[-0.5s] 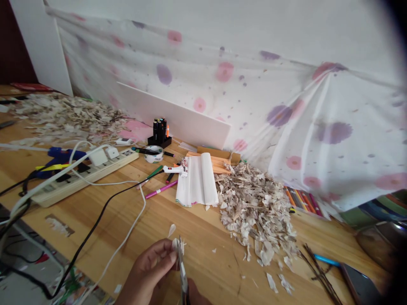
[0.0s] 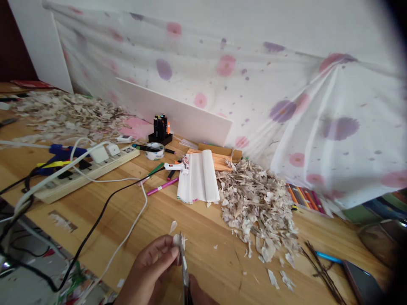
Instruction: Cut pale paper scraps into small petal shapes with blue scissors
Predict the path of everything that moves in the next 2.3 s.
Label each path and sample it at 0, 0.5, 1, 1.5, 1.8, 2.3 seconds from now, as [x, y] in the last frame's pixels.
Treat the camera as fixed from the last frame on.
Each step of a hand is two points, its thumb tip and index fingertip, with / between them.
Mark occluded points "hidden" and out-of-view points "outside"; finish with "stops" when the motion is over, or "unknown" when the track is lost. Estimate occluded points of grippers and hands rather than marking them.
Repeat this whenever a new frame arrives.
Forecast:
blue-handled scissors: hidden [212, 259] [219, 242] [224, 245] stops
pale paper scrap: [177, 241] [175, 240] [180, 253] [189, 265] [193, 262] [191, 254]
left hand: [180, 247]/[179, 247] [177, 243]/[177, 246] [186, 259]/[181, 259] [194, 275]/[189, 277] [191, 276]/[186, 280] [188, 259]/[190, 258]

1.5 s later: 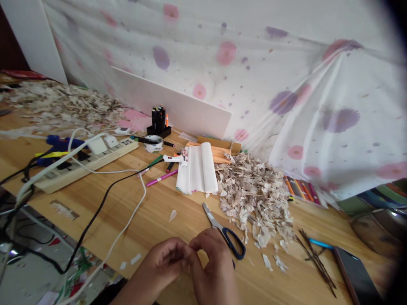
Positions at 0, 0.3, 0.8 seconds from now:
pale paper scrap: [188, 249] [191, 245] [189, 239]
left hand: [192, 257]/[188, 260] [190, 258]/[185, 262] [187, 243]/[189, 243]
right hand: [194, 250]/[189, 257] [198, 237]/[197, 247] [195, 232]/[194, 238]

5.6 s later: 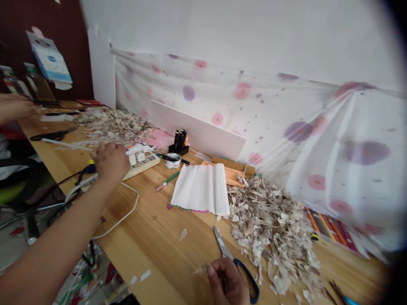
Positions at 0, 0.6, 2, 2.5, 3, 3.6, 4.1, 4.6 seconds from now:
pale paper scrap: hidden [201, 269] [181, 236] [186, 222] [186, 224] [183, 233] [181, 242] [181, 227]
pale paper petal: [183, 235] [183, 235] [173, 224] [184, 221] [184, 222] [183, 232] [181, 240] [181, 226]
left hand: [129, 154]/[123, 150] [173, 197]/[172, 193] [174, 231]/[173, 227] [185, 227]/[186, 222] [186, 227]/[186, 224] [183, 229]/[181, 223] [180, 233]/[180, 231] [185, 233]/[181, 229]

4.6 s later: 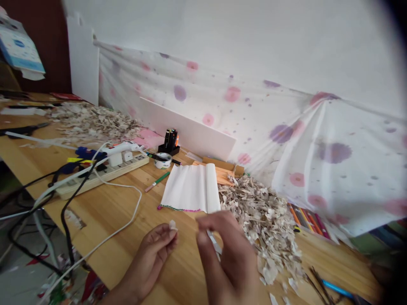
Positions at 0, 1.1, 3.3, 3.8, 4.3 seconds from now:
blue-handled scissors: [216, 246] [216, 246] [216, 246] [216, 246] [239, 278]
pale paper scrap: [172, 226] [169, 226] [173, 228] [178, 232] [188, 236]
pale paper petal: [172, 225] [183, 228] [194, 230] stops
left hand: [177, 232]/[173, 228] [173, 231]/[171, 227] [178, 239]/[173, 227] [182, 241]/[176, 230] [193, 247]/[185, 236]
right hand: [201, 230]/[191, 224] [189, 225]/[186, 231] unknown

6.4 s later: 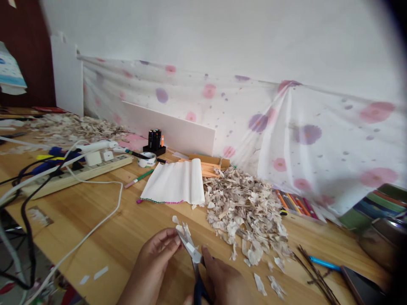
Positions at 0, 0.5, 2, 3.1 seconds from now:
right hand: [194, 298]/[197, 256] [194, 297]/[198, 253] [199, 295]/[197, 252] [199, 283]/[198, 273]

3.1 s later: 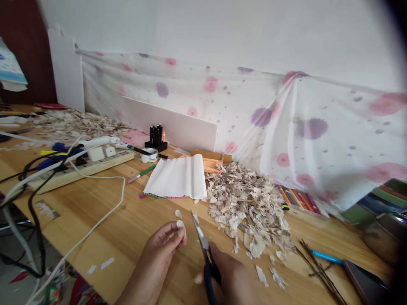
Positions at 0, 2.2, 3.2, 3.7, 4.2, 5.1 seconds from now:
blue-handled scissors: [205, 252] [217, 257] [213, 252] [214, 254] [214, 254] [218, 264]
pale paper scrap: [180, 225] [160, 237] [176, 219] [187, 245] [187, 242] [200, 271]
left hand: [186, 228]/[184, 232] [167, 236]/[165, 236] [179, 216]/[177, 224] [194, 242]/[187, 246] [189, 239]/[186, 240] [195, 265]/[197, 242]
right hand: [202, 274]/[202, 264] [205, 268]/[210, 251] [205, 272]/[207, 262] [202, 272]/[205, 258] [204, 268]/[205, 254] [208, 280]/[207, 254]

